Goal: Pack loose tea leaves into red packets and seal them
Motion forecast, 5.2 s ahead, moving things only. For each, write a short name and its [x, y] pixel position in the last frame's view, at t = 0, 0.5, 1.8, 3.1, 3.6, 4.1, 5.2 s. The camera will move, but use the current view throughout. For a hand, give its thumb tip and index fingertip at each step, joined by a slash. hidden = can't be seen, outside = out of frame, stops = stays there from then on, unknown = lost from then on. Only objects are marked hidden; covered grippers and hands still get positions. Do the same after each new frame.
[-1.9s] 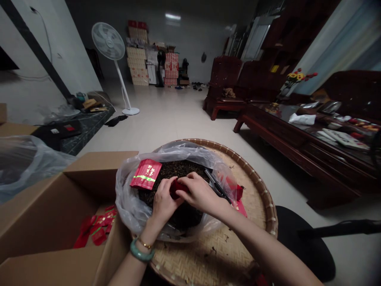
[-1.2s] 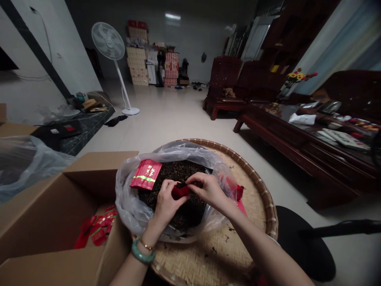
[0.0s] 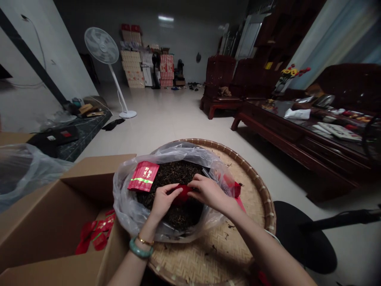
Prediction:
red tea packet: [183, 194] [185, 197] [182, 197] [187, 204] [183, 200] [185, 202] [186, 203]
black handheld heat sealer: [209, 175] [209, 175] [209, 175] [209, 175] [209, 180] [199, 189] [196, 184]
left hand: [182, 189]/[181, 185] [183, 194]/[184, 189] [180, 189]/[180, 190] [197, 200]/[196, 195] [192, 194]/[191, 190] [197, 199]/[196, 194] [197, 198]/[195, 194]
right hand: [191, 194]/[189, 191] [196, 190]/[192, 196] [187, 192]/[189, 195] [191, 188]/[191, 190] [208, 185]/[208, 175] [203, 196]/[196, 185] [199, 189]/[194, 181]

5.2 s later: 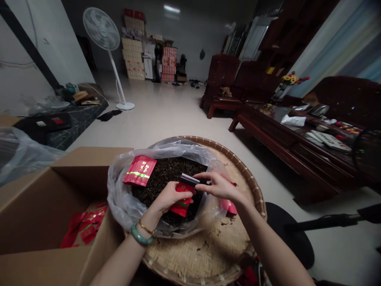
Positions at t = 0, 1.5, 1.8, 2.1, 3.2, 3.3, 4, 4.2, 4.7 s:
red tea packet: hidden hidden hidden hidden [143, 167] [143, 167] [176, 191] [183, 198] [181, 198]
black handheld heat sealer: [195, 181] [209, 183] stops
left hand: [195, 195]/[192, 191] [193, 191]/[192, 186] [187, 181]/[187, 188] [177, 178]/[183, 179] [146, 174]/[142, 169] [147, 173]/[144, 170] [179, 192]/[177, 186] [186, 199]/[184, 193] [182, 199]/[182, 193]
right hand: [196, 186]/[192, 178] [193, 181]/[193, 182] [191, 182]/[191, 187] [194, 181]/[199, 185] [188, 184]/[186, 184] [188, 185]/[185, 184] [189, 186]/[191, 169] [191, 188]/[187, 177] [189, 188]/[189, 177]

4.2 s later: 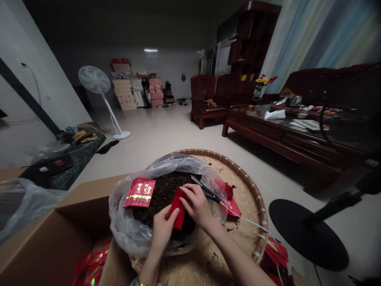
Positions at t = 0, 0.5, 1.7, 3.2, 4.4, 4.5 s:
red tea packet: [178, 209] [177, 209] [176, 208] [177, 207] [169, 206] [165, 204]
left hand: [181, 209]/[180, 205] [177, 210]/[179, 205] [174, 210]/[175, 205] [170, 212]/[172, 209] [170, 210]/[170, 195] [168, 208]/[168, 194]
right hand: [183, 198]/[178, 187] [182, 198]/[179, 187] [185, 198]/[181, 199] [183, 208]/[182, 207] [172, 197]/[170, 209] [178, 188]/[172, 199]

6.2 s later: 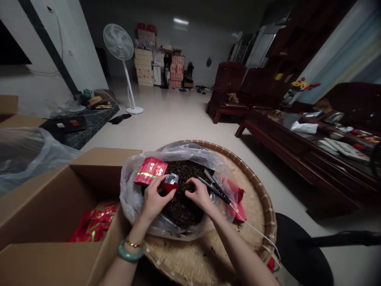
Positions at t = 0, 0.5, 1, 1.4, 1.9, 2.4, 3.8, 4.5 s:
red tea packet: [171, 184] [175, 184] [181, 184] [180, 185] [180, 186] [179, 186] [179, 190] [182, 193]
handful of loose tea leaves: [190, 188] [195, 186] [201, 174] [193, 178] [188, 180] [186, 178] hidden hidden
left hand: [173, 188]/[169, 176] [176, 188]/[173, 177] [182, 189]/[182, 176] [182, 189]/[182, 176] [183, 190]/[183, 177] [183, 189]/[182, 176] [187, 194]/[182, 184] [189, 200]/[187, 193]
right hand: [187, 192]/[186, 186] [199, 183]/[195, 178] [197, 182]/[195, 168] [194, 185]/[185, 173] [191, 183]/[181, 176] [187, 179]/[181, 177] [187, 191]/[183, 186] [186, 194]/[184, 189]

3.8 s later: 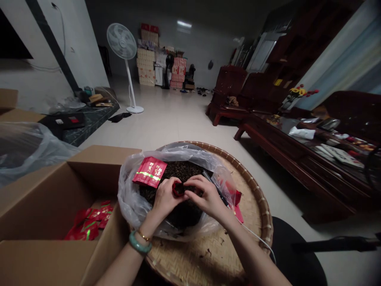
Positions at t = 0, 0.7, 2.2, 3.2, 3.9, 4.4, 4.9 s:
red tea packet: [178, 190] [181, 193] [179, 199] [184, 193] [183, 194] [185, 196] [184, 199]
left hand: [185, 194]/[180, 185] [187, 200]/[185, 193] [186, 202]/[190, 197] [191, 200]/[188, 199] [192, 201]/[188, 196] [191, 198]/[188, 191] [185, 185]/[185, 188]
right hand: [186, 191]/[182, 186] [185, 194]/[183, 189] [194, 199]/[189, 198] [196, 190]/[194, 191] [197, 183]/[195, 185] [188, 190]/[188, 186] [190, 188]/[193, 190]

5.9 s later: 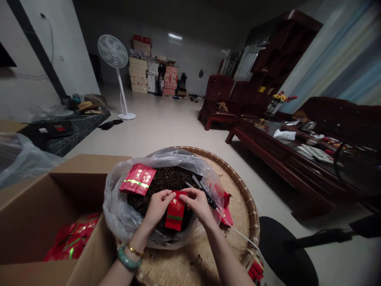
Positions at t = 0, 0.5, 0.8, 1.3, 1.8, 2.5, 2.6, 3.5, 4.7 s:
red tea packet: [176, 211] [174, 212] [174, 208] [173, 206] [174, 209] [174, 202] [175, 203] [175, 207] [178, 201]
black handheld heat sealer: [204, 193] [204, 193] [204, 193] [202, 183] [192, 195] [194, 190] [189, 191] [185, 189] [198, 182]
left hand: [176, 194]/[176, 199] [183, 205]/[181, 198] [182, 201]/[180, 200] [181, 199]/[180, 196] [184, 204]/[182, 201] [182, 201]/[181, 196] [183, 202]/[183, 196] [183, 201]/[181, 198] [184, 197]/[182, 191]
right hand: [179, 195]/[180, 195] [178, 197]/[178, 198] [188, 189]/[189, 184] [198, 190]/[198, 180] [192, 205]/[188, 193] [192, 197]/[190, 187] [189, 199]/[187, 188] [186, 195]/[183, 187] [186, 187]/[185, 187]

